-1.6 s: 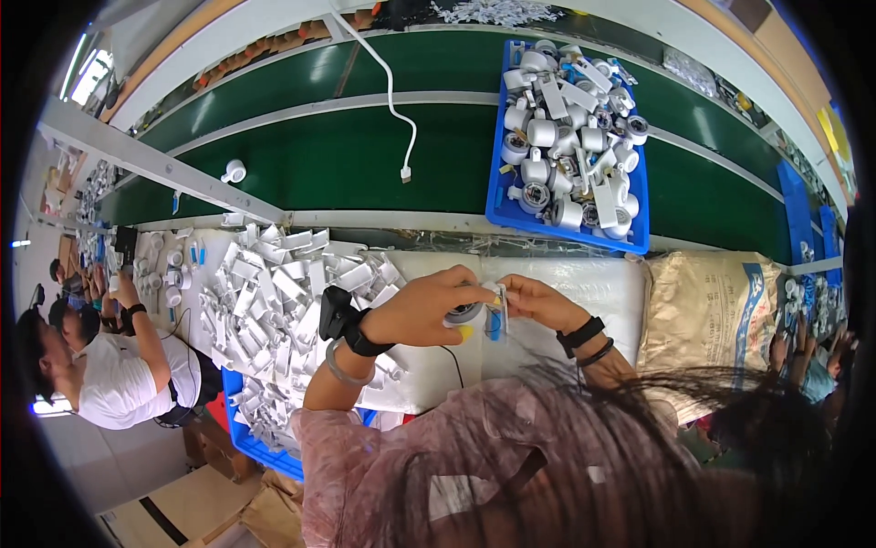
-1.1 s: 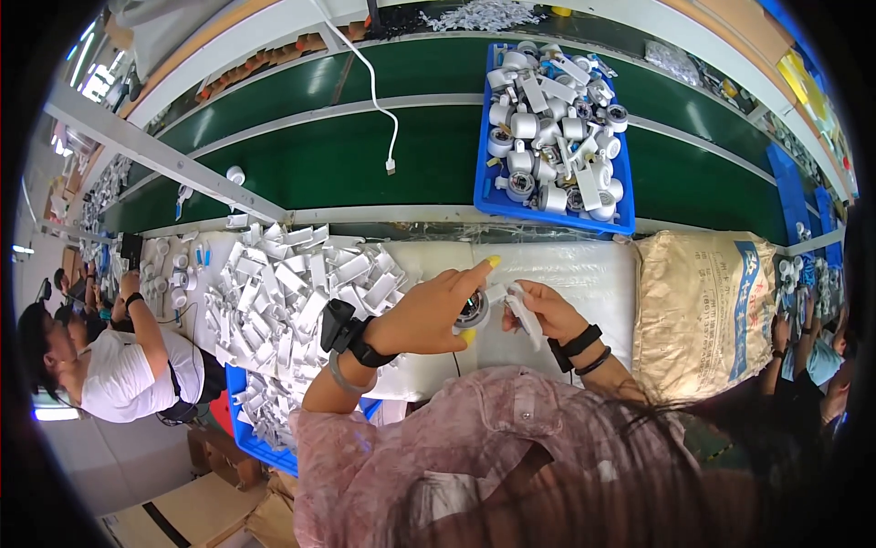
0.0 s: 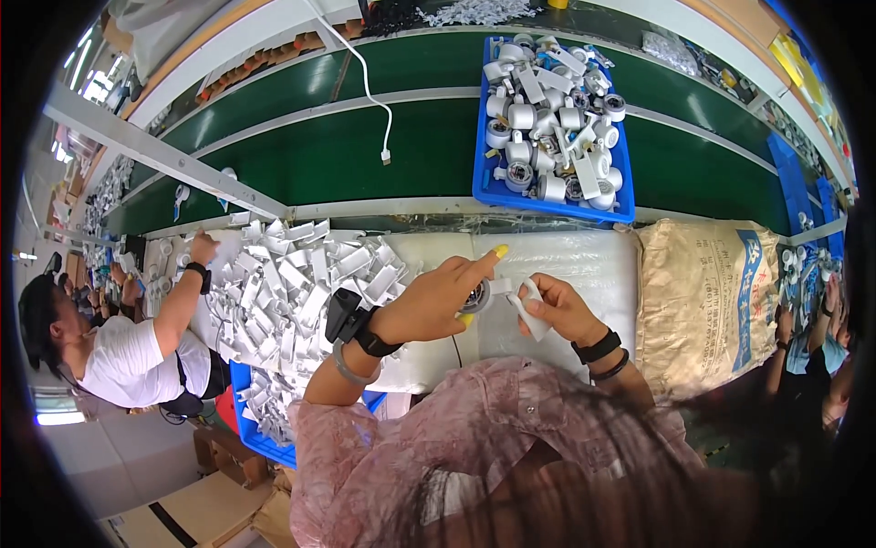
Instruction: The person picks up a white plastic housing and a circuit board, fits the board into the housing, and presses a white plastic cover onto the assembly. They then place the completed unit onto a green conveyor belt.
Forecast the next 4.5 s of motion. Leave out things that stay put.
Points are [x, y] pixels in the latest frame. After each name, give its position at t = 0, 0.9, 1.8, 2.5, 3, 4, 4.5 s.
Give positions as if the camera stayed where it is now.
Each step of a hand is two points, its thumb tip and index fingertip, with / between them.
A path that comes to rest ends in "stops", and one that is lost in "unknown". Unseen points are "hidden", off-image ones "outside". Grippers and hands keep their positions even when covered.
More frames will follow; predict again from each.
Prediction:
white round-head housing unit: [501, 297] [498, 297] [470, 259] [347, 139] stops
white round-head housing unit: [587, 178] [587, 178] [587, 178] [592, 174] [552, 219] [538, 324] [523, 287]
left hand: [460, 316]/[498, 249] [463, 320]/[493, 254] [443, 295]/[465, 232] [435, 217]/[432, 185] [545, 243]/[553, 244] [499, 315]/[515, 300] [516, 307]/[519, 294]
right hand: [528, 303]/[521, 299] [525, 303]/[519, 300] [522, 286]/[513, 266] [588, 190]/[600, 169] [536, 296]/[538, 261] [556, 316]/[553, 322] [544, 307]/[553, 300]

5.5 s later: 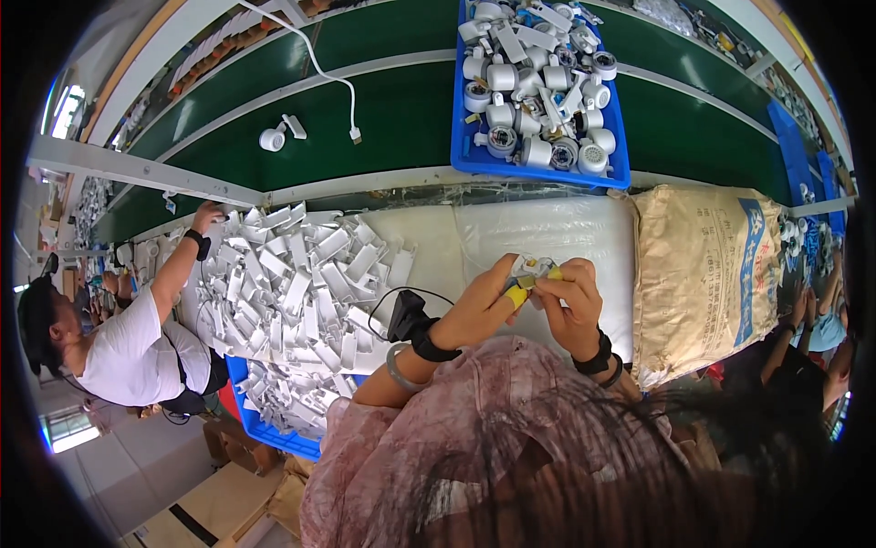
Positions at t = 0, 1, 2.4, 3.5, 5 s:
left hand: [511, 294]/[531, 271] [521, 294]/[532, 268] [513, 292]/[526, 271] [536, 320]/[530, 274] [524, 306]/[535, 283]
right hand: [538, 290]/[540, 282] [539, 291]/[540, 286] [531, 296]/[530, 278] [538, 312]/[539, 301] [537, 306]/[540, 299]

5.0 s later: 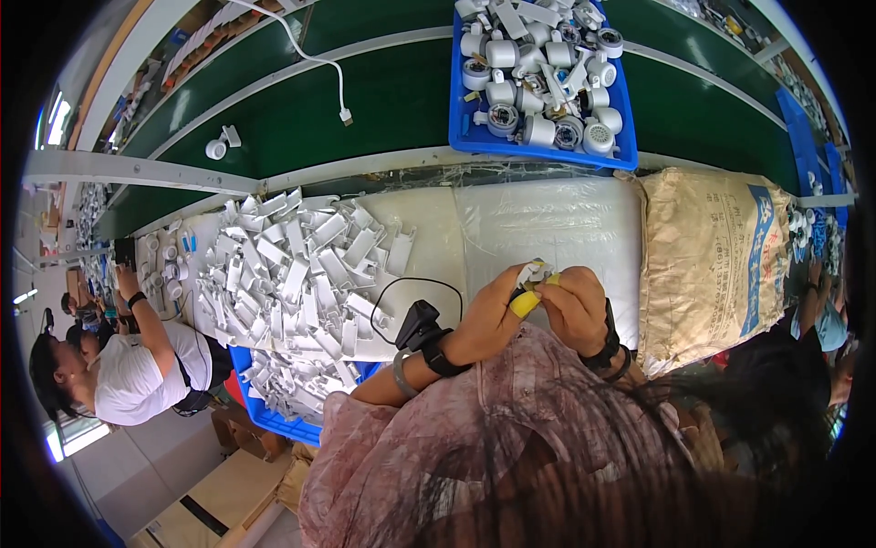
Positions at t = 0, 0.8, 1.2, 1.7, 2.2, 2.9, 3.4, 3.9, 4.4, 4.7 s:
white round-head housing unit: [535, 275] [525, 264] [524, 252] [529, 262] [536, 281] [533, 273] [531, 268] [397, 168] [338, 105] [338, 105]
left hand: [526, 293]/[537, 269] [510, 277]/[528, 256] [490, 271]/[491, 258] [494, 277]/[494, 263] [501, 287]/[500, 272] [498, 287]/[498, 271] [496, 283]/[497, 267] [382, 168]/[386, 162] [403, 193]/[401, 172] [430, 227]/[436, 209]
right hand: [539, 294]/[542, 287] [555, 248]/[543, 228] [531, 265]/[546, 224] [533, 286]/[555, 234] [534, 301]/[560, 249] [533, 296]/[555, 243] [533, 293]/[552, 238] [544, 218]/[547, 194] [580, 89]/[572, 75] [605, 100]/[601, 92]

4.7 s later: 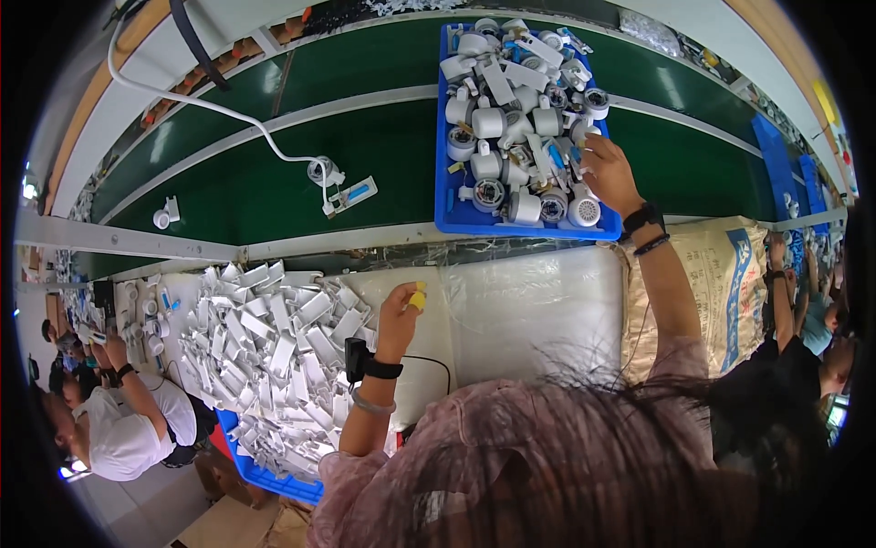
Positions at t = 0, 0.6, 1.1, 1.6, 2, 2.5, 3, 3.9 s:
white round-head housing unit: [583, 200] [519, 325] [496, 346] [493, 362] [492, 349] [513, 351] [521, 354] [521, 357]
left hand: [415, 305]/[420, 286] [533, 358]/[523, 305] [503, 373]/[506, 328] [485, 360]/[502, 342] [487, 339]/[501, 337] [503, 364]/[513, 343] [511, 377]/[521, 354] [511, 380]/[522, 362]
right hand: [589, 169]/[585, 162] [520, 330]/[525, 326] [526, 330]/[509, 325] [522, 378]/[508, 382] [528, 366]/[527, 353] [537, 362]/[539, 356] [534, 371]/[538, 370] [529, 371]/[533, 368]

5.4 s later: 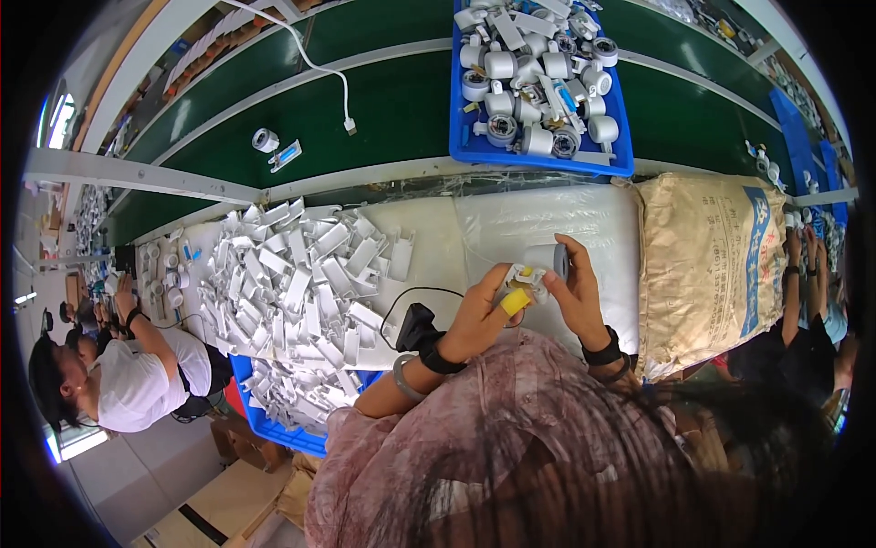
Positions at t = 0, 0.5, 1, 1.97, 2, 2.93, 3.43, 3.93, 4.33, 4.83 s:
white round-head housing unit: [539, 270] [549, 275] [553, 288] [545, 296] [544, 297] [556, 305] [555, 290] [549, 275] [543, 257] [475, 181]
left hand: [521, 294]/[529, 276] [519, 297]/[533, 285] [524, 301]/[532, 297] [524, 306]/[527, 287] [524, 306]/[527, 287] [517, 306]/[517, 289] [513, 303]/[514, 288] [510, 301]/[512, 284] [508, 299]/[510, 286] [460, 230]/[464, 225]
right hand: [545, 273]/[556, 237] [551, 280]/[569, 239] [553, 286]/[568, 244] [551, 289]/[569, 246] [551, 289]/[569, 247] [547, 293]/[570, 249] [545, 289]/[567, 246] [541, 286]/[560, 242] [538, 282]/[556, 238] [523, 251]/[524, 227]

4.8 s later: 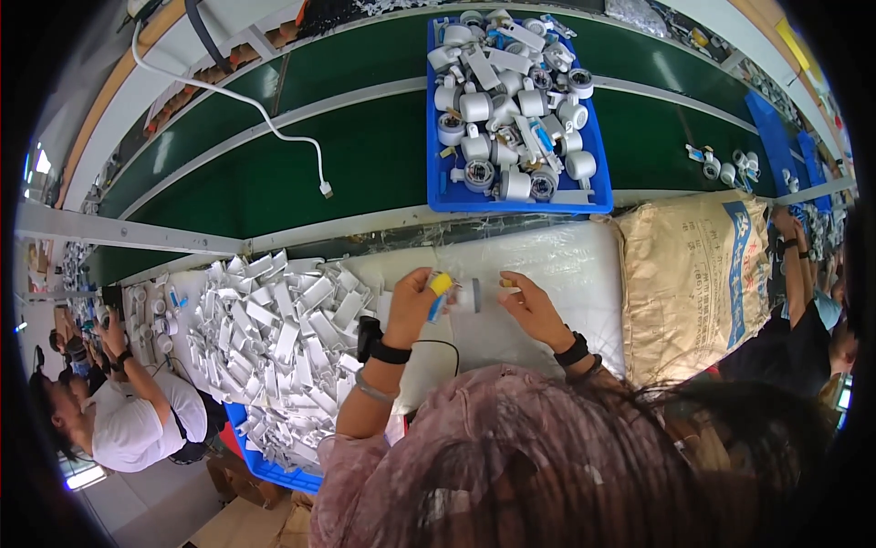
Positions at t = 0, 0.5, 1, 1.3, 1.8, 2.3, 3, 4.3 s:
white round-head housing unit: [453, 295] [355, 155] [332, 166] stops
white round-head housing unit: [515, 185] [515, 185] [515, 185] [520, 182] [540, 190] [531, 203] [493, 275] [504, 300]
left hand: [441, 282]/[445, 275] [346, 171]/[350, 168] [369, 247]/[366, 228] [426, 292]/[431, 276] [473, 299]/[481, 289] [477, 311]/[489, 300] [489, 297]/[480, 269] [496, 313]/[502, 301]
right hand: [505, 296]/[505, 271] [546, 210]/[548, 191] [542, 174]/[544, 162] [541, 180]/[557, 178] [558, 174]/[567, 179] [544, 198]/[555, 197] [527, 266]/[518, 273] [531, 317]/[534, 313]

